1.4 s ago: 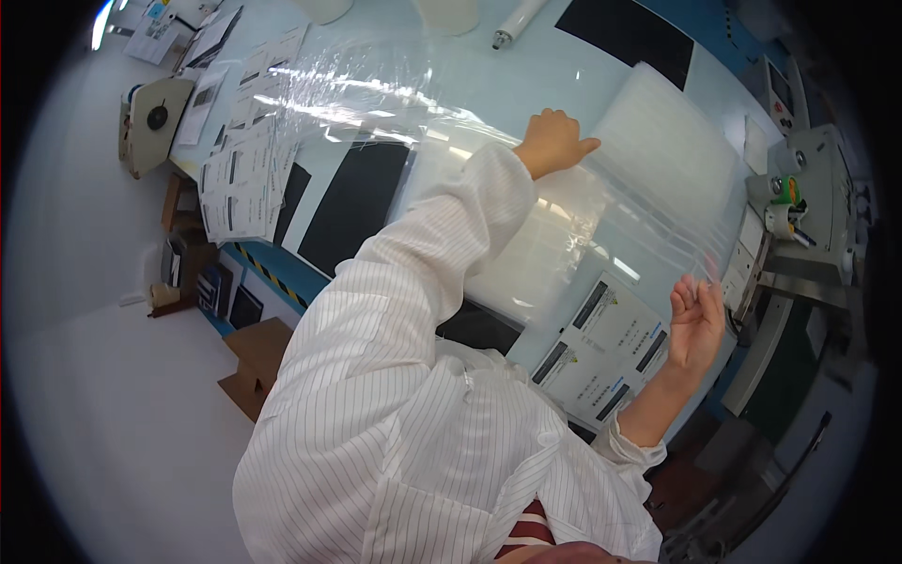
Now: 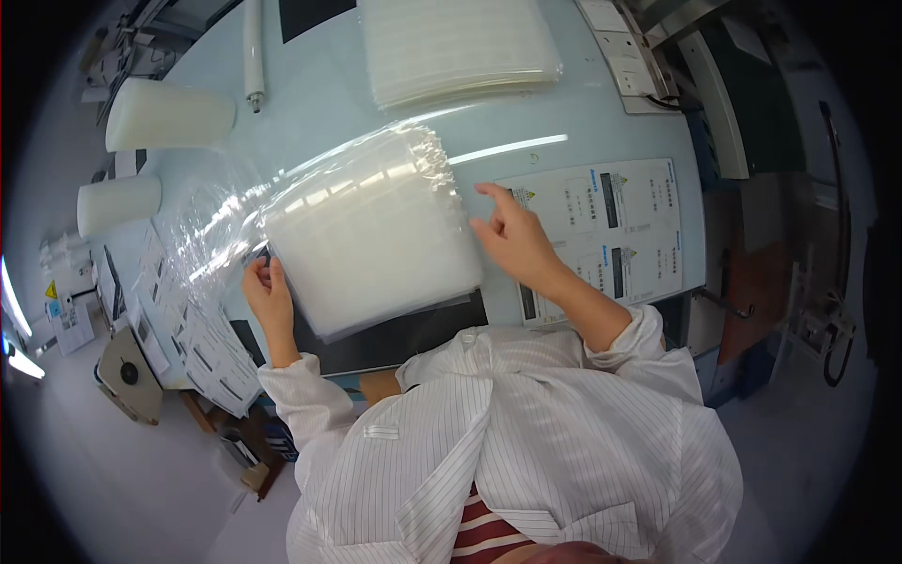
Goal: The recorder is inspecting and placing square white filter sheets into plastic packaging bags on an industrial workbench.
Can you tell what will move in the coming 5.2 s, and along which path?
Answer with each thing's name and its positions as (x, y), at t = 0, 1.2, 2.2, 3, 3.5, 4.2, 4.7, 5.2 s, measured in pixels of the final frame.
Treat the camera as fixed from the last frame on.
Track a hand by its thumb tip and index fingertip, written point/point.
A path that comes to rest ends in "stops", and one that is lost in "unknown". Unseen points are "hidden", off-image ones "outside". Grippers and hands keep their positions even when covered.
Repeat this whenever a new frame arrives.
clear plastic sheet: (458, 42) (477, 35) (466, 51) (357, 239) (372, 231) stops
clear plastic sheet: hidden hidden hidden (450, 45) (469, 41) (459, 42) (470, 47) (465, 49)
left hand: (275, 255)/(268, 254) (513, 77)/(513, 71) (251, 168)/(248, 153) (299, 284)/(304, 278) (304, 252)/(289, 244) (532, 78)/(535, 59) (518, 81)/(519, 72) (91, 200)/(109, 186)
right hand: (487, 213)/(488, 184) (542, 71)/(528, 80) (578, 99)/(571, 81) (463, 257)/(466, 209) (568, 84)/(574, 74) (558, 66)/(548, 65) (538, 77)/(524, 79) (564, 87)/(559, 93)

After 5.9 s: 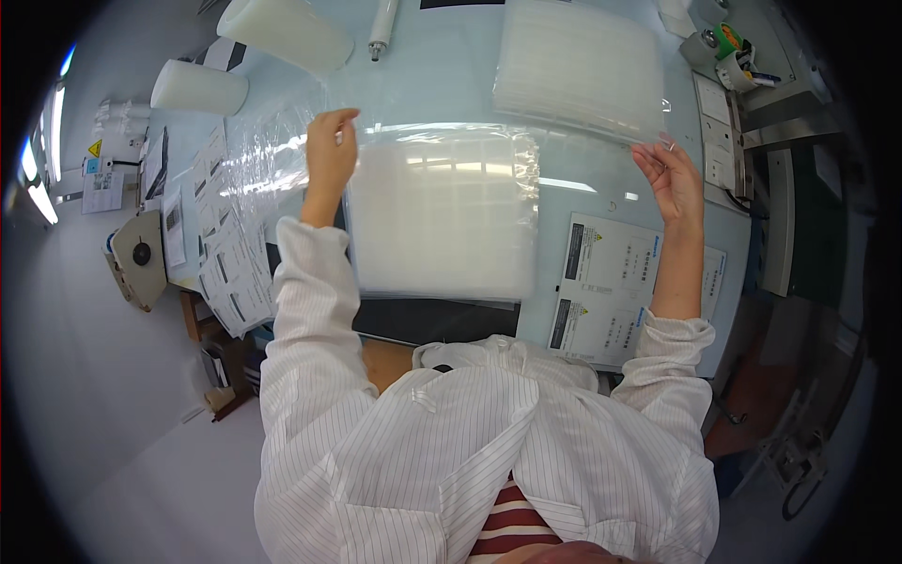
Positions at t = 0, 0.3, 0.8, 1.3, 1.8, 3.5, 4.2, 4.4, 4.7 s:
clear plastic sheet: (581, 85) (573, 99) (443, 210) (443, 192) (443, 192) (443, 192) (443, 192) hidden hidden
clear plastic sheet: hidden hidden (586, 85) (588, 78) (590, 79) (574, 83) (504, 155) (434, 202) (476, 244)
left hand: (350, 122)/(356, 113) (491, 89)/(488, 100) (339, 255)/(344, 257) (392, 187)/(386, 179) (615, 144)/(629, 123) (259, 151)/(254, 136) (395, 128)/(395, 137) (335, 228)/(337, 232) (343, 252)/(340, 259)
right hand: (657, 144)/(657, 136) (652, 163)/(658, 147) (519, 274)/(532, 224) (653, 143)/(664, 137) (636, 142)/(629, 138) (657, 151)/(649, 144) (611, 202)/(608, 174) (537, 252)/(535, 221) (572, 213)/(580, 192)

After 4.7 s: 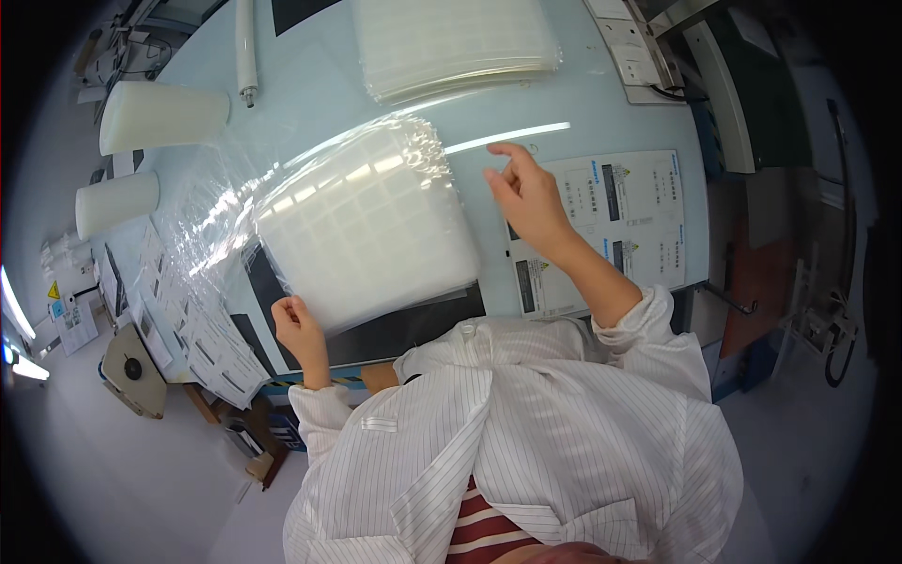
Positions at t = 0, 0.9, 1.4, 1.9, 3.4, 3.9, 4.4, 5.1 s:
clear plastic sheet: (454, 42) (456, 25) (460, 39) (460, 39) (461, 94) (362, 224) (391, 226) (391, 226)
clear plastic sheet: hidden hidden hidden hidden hidden (447, 41) (464, 28) (459, 22)
left hand: (294, 297)/(295, 303) (501, 74)/(501, 46) (504, 91)/(518, 79) (508, 75)/(508, 70) (351, 112)/(350, 122) (299, 301)/(302, 308) (358, 158)/(350, 147) (524, 84)/(521, 56)
right hand: (494, 174)/(496, 148) (543, 71)/(543, 71) (549, 74)/(521, 74) (529, 71)/(508, 70) (568, 123)/(565, 98) (459, 265)/(465, 214) (563, 54)/(574, 52) (545, 81)/(542, 81)

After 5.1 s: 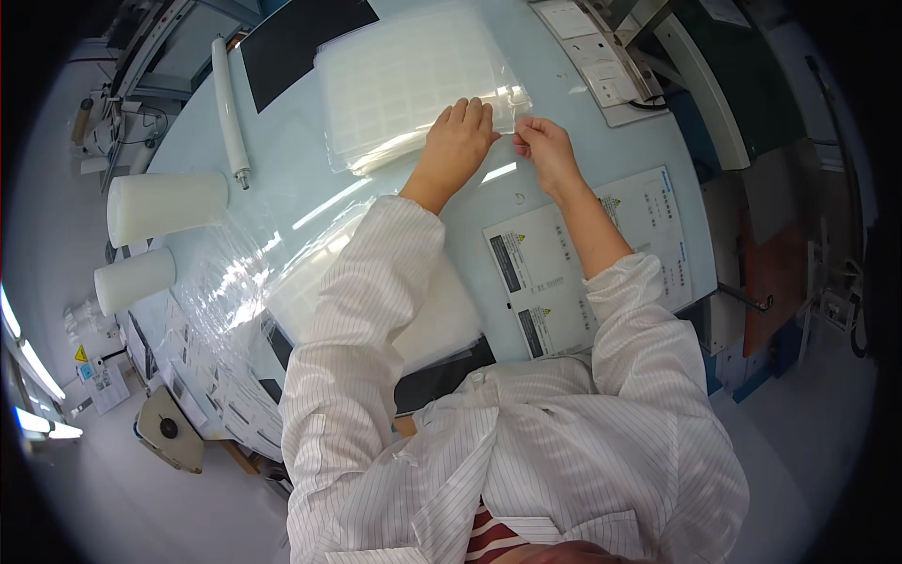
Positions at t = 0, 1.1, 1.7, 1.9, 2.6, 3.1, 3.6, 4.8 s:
clear plastic sheet: (419, 87) (419, 86) (410, 103) (419, 107) (416, 135) (361, 310) (352, 319) (352, 319)
clear plastic sheet: hidden hidden hidden hidden hidden (422, 116) (428, 95) (412, 77)
left hand: (496, 136)/(487, 107) (491, 159)/(500, 142) (130, 354)/(130, 332) (142, 386)/(137, 367) (351, 159)/(346, 174) (303, 370)/(303, 375) (392, 204)/(387, 194) (490, 114)/(481, 92)
right hand: (517, 126)/(515, 126) (528, 127)/(503, 123) (543, 126)/(532, 122) (553, 121)/(541, 115) (549, 144)/(540, 127) (452, 319)/(443, 281) (515, 115)/(515, 123) (532, 114)/(534, 105)

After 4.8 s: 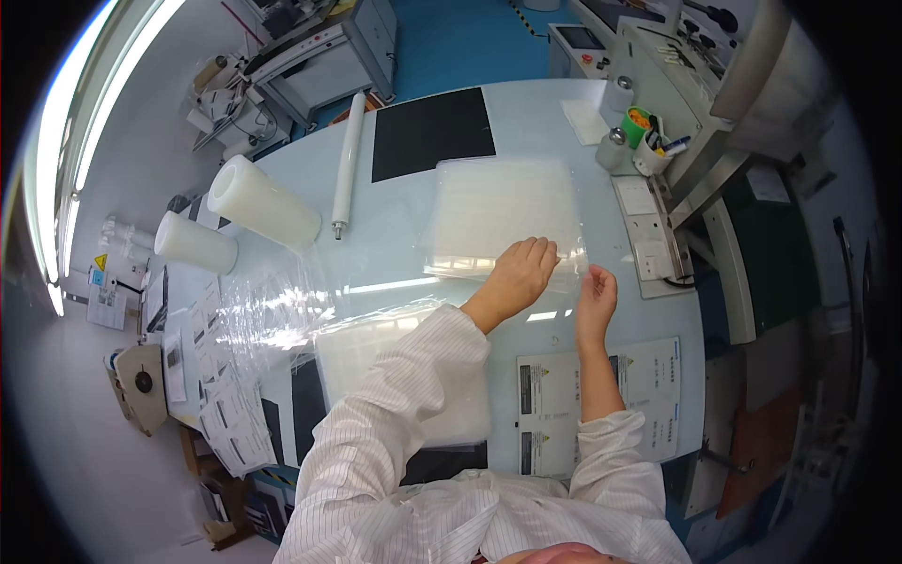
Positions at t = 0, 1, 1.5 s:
clear plastic sheet: (507, 219) (496, 234) (495, 244)
thin translucent backing strip: hidden (327, 171) (212, 308)
left hand: (553, 267)/(552, 248) (327, 238)/(340, 224) (211, 327)/(211, 314)

